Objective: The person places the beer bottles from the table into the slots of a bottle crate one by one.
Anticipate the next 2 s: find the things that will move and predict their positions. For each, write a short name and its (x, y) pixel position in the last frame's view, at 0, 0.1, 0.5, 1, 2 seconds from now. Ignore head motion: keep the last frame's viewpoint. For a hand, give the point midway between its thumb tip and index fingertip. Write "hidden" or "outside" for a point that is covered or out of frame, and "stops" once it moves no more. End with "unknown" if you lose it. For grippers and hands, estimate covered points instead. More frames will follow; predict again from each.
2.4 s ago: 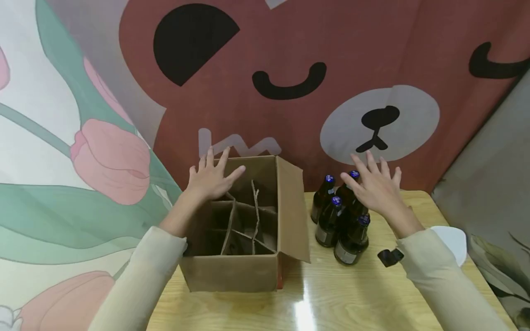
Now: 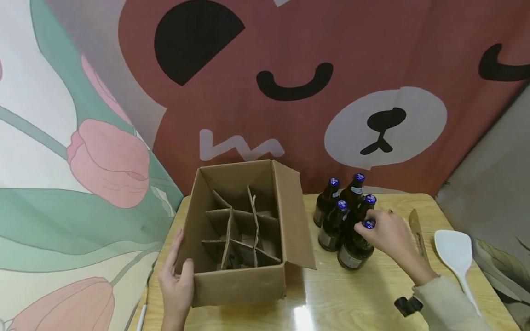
brown beer bottle with blue cap: (356, 246) (356, 246) (363, 243) (373, 222) (271, 161)
right hand: (365, 226) (364, 226) (373, 222) (383, 193) (272, 113)

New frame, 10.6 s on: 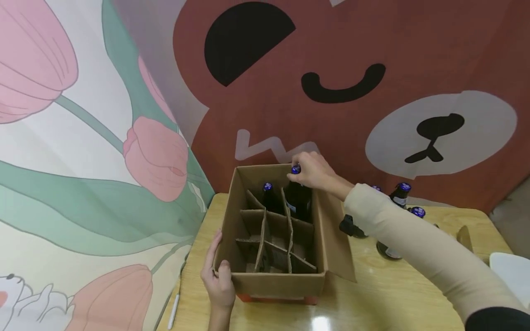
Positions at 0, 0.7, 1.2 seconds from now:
brown beer bottle with blue cap: (298, 196) (300, 206) (300, 207)
right hand: (294, 174) (299, 190) (296, 192)

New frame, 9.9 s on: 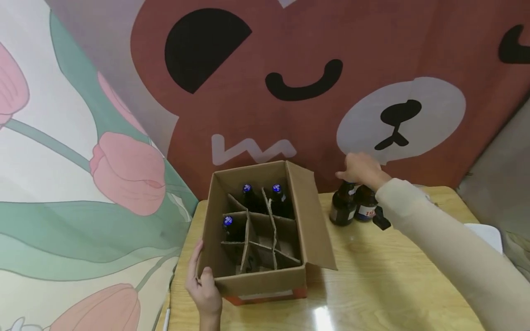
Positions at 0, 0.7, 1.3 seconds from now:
brown beer bottle with blue cap: (344, 204) (342, 206) (347, 188)
right hand: (347, 177) (347, 186) (353, 164)

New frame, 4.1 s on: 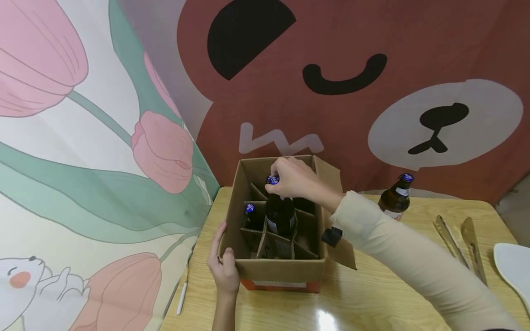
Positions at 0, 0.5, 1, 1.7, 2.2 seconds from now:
brown beer bottle with blue cap: (280, 211) (282, 215) (283, 218) stops
right hand: (275, 188) (279, 195) (278, 198) (278, 211) (277, 214)

